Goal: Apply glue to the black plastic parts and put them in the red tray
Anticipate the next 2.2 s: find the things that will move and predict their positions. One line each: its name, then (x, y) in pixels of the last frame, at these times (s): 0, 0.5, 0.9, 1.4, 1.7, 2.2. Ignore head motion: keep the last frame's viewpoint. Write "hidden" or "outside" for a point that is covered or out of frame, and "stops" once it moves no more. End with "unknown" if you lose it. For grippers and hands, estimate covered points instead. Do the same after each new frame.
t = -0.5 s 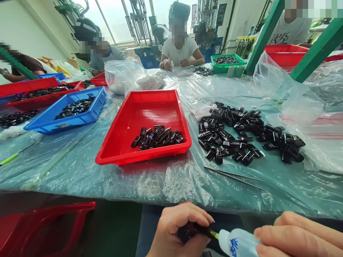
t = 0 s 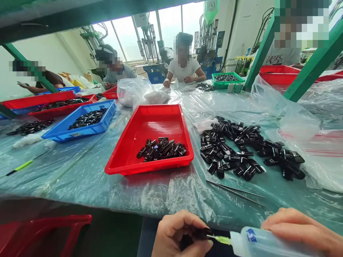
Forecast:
white glue bottle with yellow nozzle: hidden (280, 196) (283, 185) (280, 179) (285, 184) (287, 188)
small black plastic part: (178, 201) (163, 166) (158, 147) (164, 143) hidden hidden

